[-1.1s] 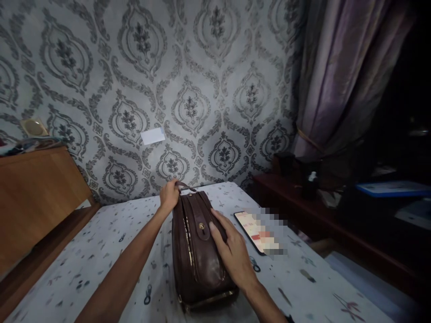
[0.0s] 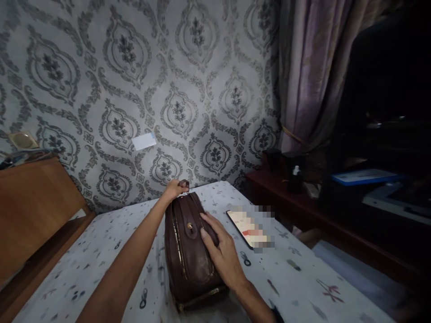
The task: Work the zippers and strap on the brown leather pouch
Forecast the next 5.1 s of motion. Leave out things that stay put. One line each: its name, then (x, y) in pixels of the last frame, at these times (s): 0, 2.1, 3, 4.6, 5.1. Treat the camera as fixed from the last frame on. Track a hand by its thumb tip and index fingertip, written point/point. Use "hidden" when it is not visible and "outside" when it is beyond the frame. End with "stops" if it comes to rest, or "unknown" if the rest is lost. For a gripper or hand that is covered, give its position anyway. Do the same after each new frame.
left hand: (189, 185)/(187, 183) (173, 186)/(173, 184) (191, 186)/(188, 185) (174, 194)/(175, 196) (192, 198)/(190, 198)
right hand: (202, 229)/(199, 214) (201, 231)/(199, 215) (201, 233)/(198, 218) (194, 244)/(194, 225) (202, 239)/(197, 226)

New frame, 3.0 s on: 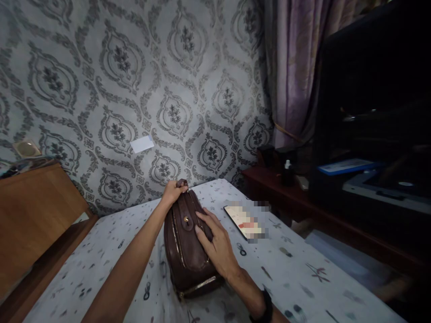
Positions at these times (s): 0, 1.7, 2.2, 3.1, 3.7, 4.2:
left hand: (188, 185)/(186, 184) (172, 193)/(173, 195) (189, 195)/(187, 195) (184, 198)/(183, 191) (168, 201)/(170, 202) (177, 205)/(178, 202)
right hand: (197, 226)/(194, 213) (191, 236)/(191, 219) (198, 231)/(193, 220) (197, 233)/(191, 221) (190, 240)/(184, 228) (196, 236)/(190, 223)

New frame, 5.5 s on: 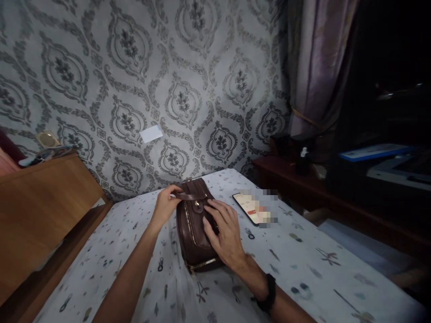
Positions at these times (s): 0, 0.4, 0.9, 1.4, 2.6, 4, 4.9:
left hand: (181, 197)/(184, 192) (177, 198)/(182, 196) (177, 201)/(183, 201) (184, 207)/(187, 212) (204, 203)/(205, 205) (182, 206)/(186, 208) (180, 198)/(182, 207)
right hand: (207, 218)/(202, 208) (204, 220)/(201, 208) (204, 220)/(201, 209) (207, 218)/(203, 207) (216, 222)/(219, 203) (199, 235)/(214, 206) (197, 235)/(190, 221)

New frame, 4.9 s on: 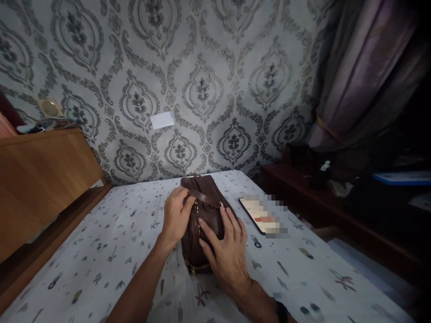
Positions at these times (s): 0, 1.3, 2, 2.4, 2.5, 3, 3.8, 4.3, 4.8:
brown leather zippered pouch with strap: (204, 222) (207, 224) (206, 223) (207, 224) (207, 224) (207, 224) (209, 225) (211, 221) (213, 214)
left hand: (191, 194)/(193, 203) (199, 205)/(195, 217) (197, 208)/(197, 212) (196, 212)/(199, 215) (197, 212)/(200, 216) (199, 216)/(202, 220) (202, 216)/(207, 208) (222, 213)/(228, 211) (220, 209)/(228, 210)
right hand: (203, 234)/(199, 220) (205, 237)/(205, 218) (207, 242)/(205, 223) (206, 242)/(212, 219) (206, 243)/(212, 219) (205, 242)/(212, 220) (220, 235)/(228, 210) (226, 238)/(234, 212) (226, 243)/(233, 215)

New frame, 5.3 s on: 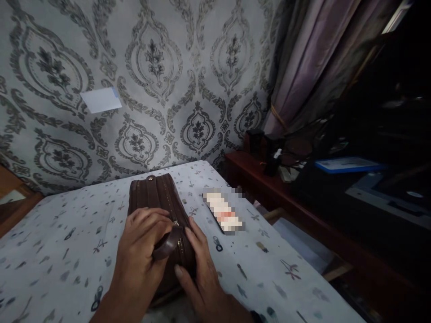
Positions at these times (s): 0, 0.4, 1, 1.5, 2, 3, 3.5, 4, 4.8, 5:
brown leather zippered pouch with strap: (160, 232) (160, 234) (157, 243) (158, 244) (158, 244) (152, 246) (151, 247) (153, 245) (156, 247) (157, 248)
left hand: (173, 232)/(178, 232) (175, 236)/(179, 242) (171, 225)/(171, 232) (174, 230)/(173, 240) (177, 237)/(173, 246) (129, 251)/(136, 250) (126, 259)/(136, 260) (129, 274)/(138, 268) (174, 249)/(173, 258) (176, 254)/(176, 262)
right hand: (178, 268)/(187, 230) (178, 267)/(186, 229) (178, 265)/(186, 226) (179, 261)/(186, 225) (180, 259)/(186, 225) (154, 273)/(181, 222) (152, 271)/(182, 221) (160, 278)/(182, 223) (178, 260)/(188, 222) (178, 260)/(188, 221)

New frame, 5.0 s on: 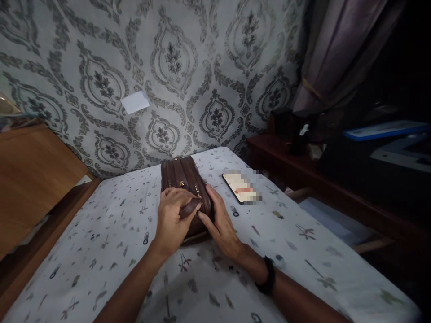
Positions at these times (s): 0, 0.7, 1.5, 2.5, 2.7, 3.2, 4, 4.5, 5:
left hand: (198, 200)/(199, 206) (196, 209)/(201, 210) (166, 212)/(171, 209) (169, 226)/(177, 222) (169, 230)/(179, 226) (191, 224)/(199, 209) (201, 209)/(201, 211) (201, 224)/(208, 230) (180, 236)/(188, 228)
right hand: (201, 212)/(208, 185) (194, 220)/(208, 186) (182, 219)/(202, 187) (182, 219)/(203, 186) (182, 223)/(202, 186) (201, 218)/(209, 188) (194, 223)/(208, 184) (197, 222)/(202, 185) (195, 225)/(193, 203)

